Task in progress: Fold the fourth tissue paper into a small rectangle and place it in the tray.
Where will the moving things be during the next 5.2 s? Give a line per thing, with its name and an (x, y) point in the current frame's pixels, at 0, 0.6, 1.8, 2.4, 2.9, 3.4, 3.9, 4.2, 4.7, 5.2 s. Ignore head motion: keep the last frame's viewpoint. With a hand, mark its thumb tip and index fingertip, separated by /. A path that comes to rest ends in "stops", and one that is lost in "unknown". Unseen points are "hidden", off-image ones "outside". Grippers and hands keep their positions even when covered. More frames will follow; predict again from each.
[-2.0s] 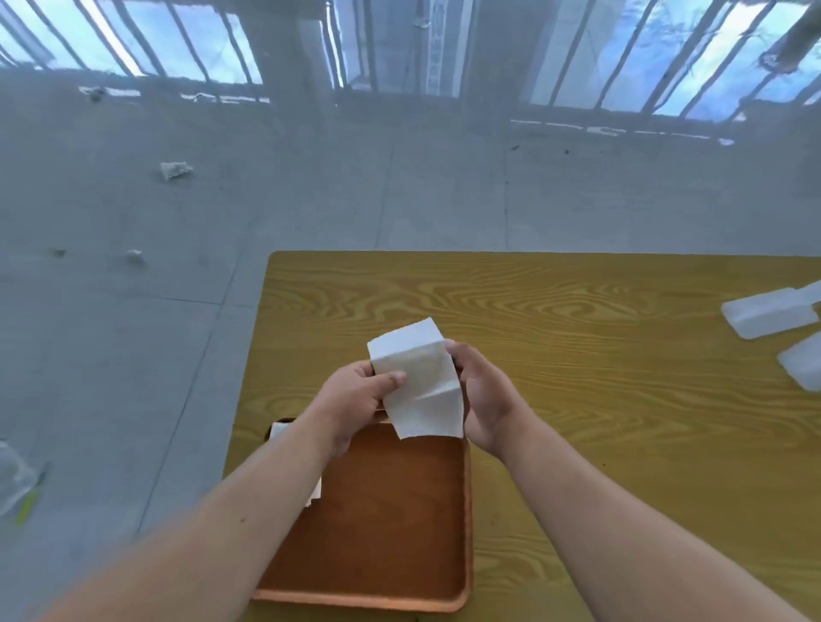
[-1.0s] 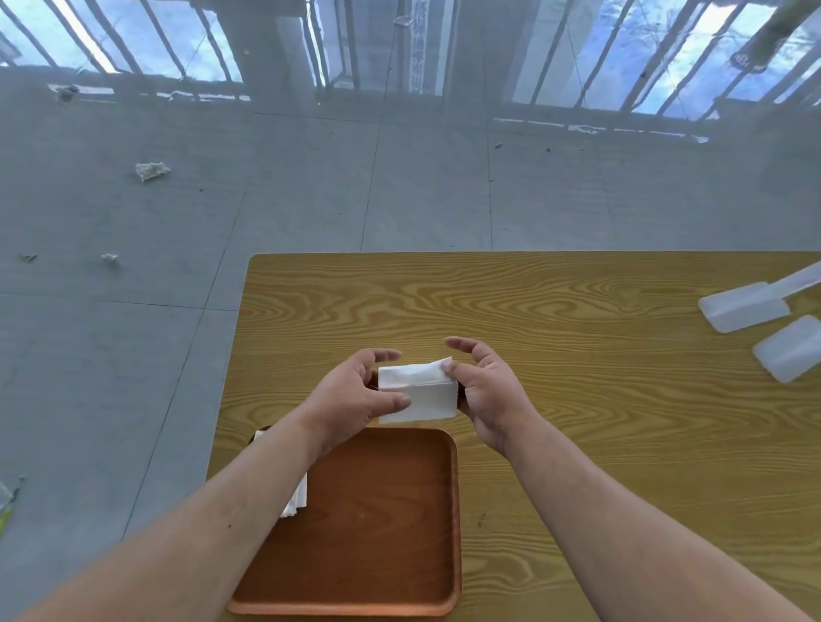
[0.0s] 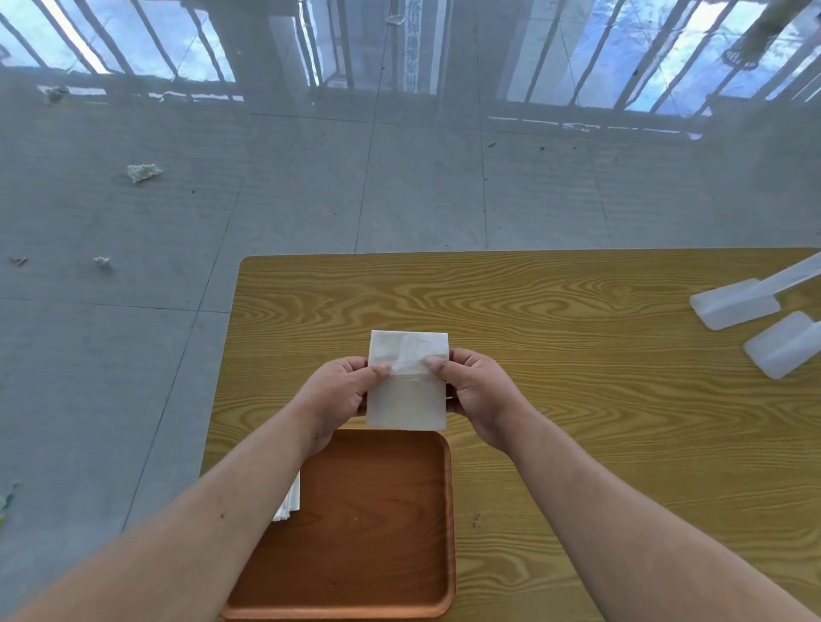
white tissue paper: (408, 380) (407, 357) (403, 379) (417, 404) (421, 407) (407, 406) (401, 404) (400, 399) (402, 399) (405, 372)
left hand: (389, 364)/(398, 375) (387, 353)/(384, 370) (372, 355)/(388, 365) (403, 408)/(395, 379) (406, 398)/(395, 391) (380, 395)/(375, 386) (380, 396)/(376, 395) (374, 385)/(367, 392) (376, 386)/(367, 384) (386, 391)/(362, 361)
right hand: (426, 360)/(416, 364) (428, 354)/(418, 366) (428, 372)/(430, 346) (440, 405)/(447, 387) (439, 394)/(443, 388) (427, 390)/(424, 370) (415, 385)/(413, 385) (416, 378)/(414, 378) (417, 378)/(439, 367) (419, 383)/(423, 383)

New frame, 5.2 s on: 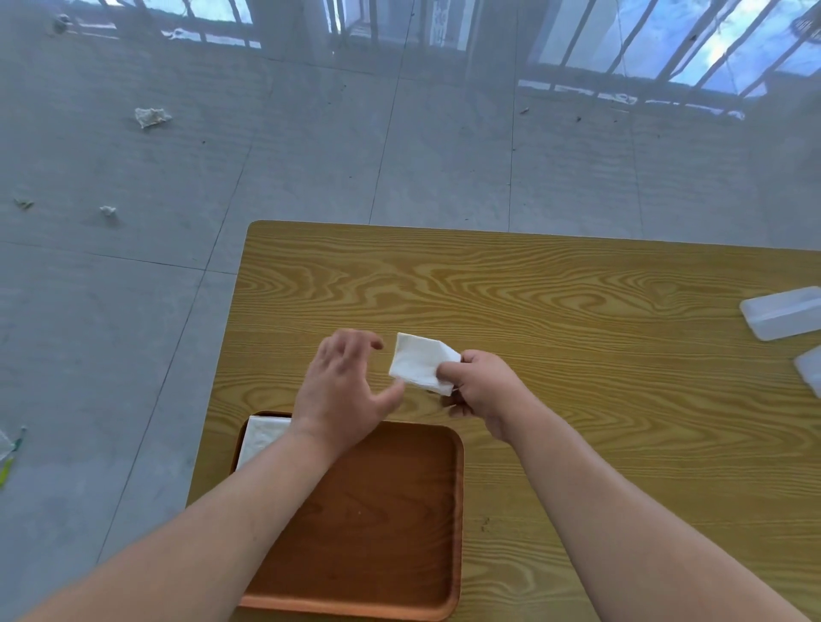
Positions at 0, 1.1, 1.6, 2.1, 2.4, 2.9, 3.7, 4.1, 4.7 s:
white tissue paper: (422, 363) (421, 349) (409, 301) (401, 322) (349, 373) (278, 445) (268, 460) (270, 461) (362, 409)
brown wooden tray: (343, 513) (343, 513) (343, 513) (343, 513) (343, 513) (343, 513) (343, 513) (342, 514) (431, 462)
stack of folded white tissues: (264, 446) (264, 446) (264, 446) (264, 446) (264, 446) (264, 446) (264, 446) (270, 464) (361, 413)
left hand: (401, 384)/(377, 349) (381, 341)/(381, 361) (406, 325)/(407, 325) (386, 326)/(390, 339) (331, 377)/(327, 381) (262, 442)/(251, 453) (251, 451)/(228, 454) (254, 451)/(227, 460) (343, 401)/(321, 416)
right hand: (437, 377)/(441, 376) (455, 347)/(447, 356) (440, 292)/(436, 301) (422, 319)/(415, 329) (367, 367)/(369, 377) (299, 440)/(309, 448) (289, 451)/(300, 462) (291, 449)/(307, 463) (392, 402)/(404, 411)

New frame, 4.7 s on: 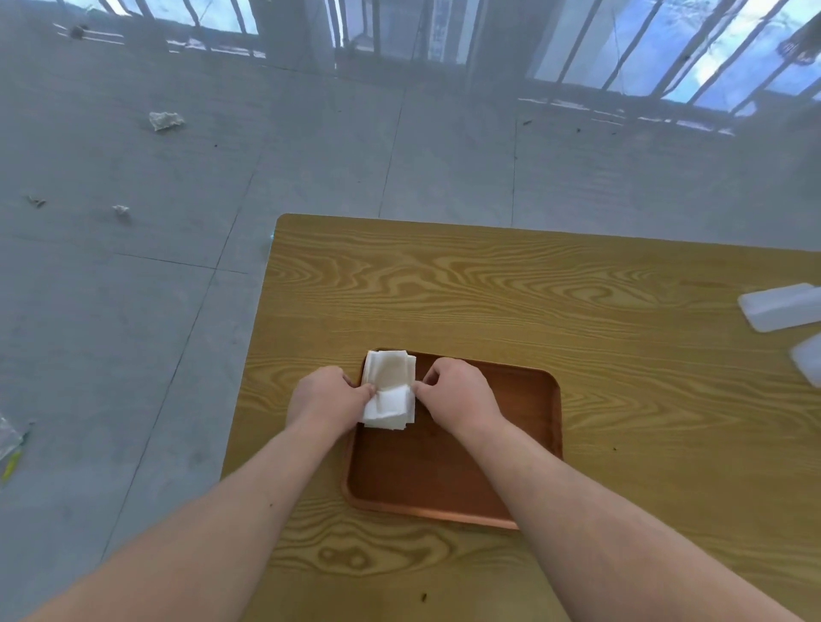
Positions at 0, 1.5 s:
white tissue paper: (389, 389) (425, 358)
brown wooden tray: (454, 439) (486, 413)
stack of folded white tissues: (387, 392) (423, 364)
left hand: (370, 382)/(349, 395) (447, 388)/(438, 346)
right hand: (418, 382)/(429, 390) (477, 396)/(489, 348)

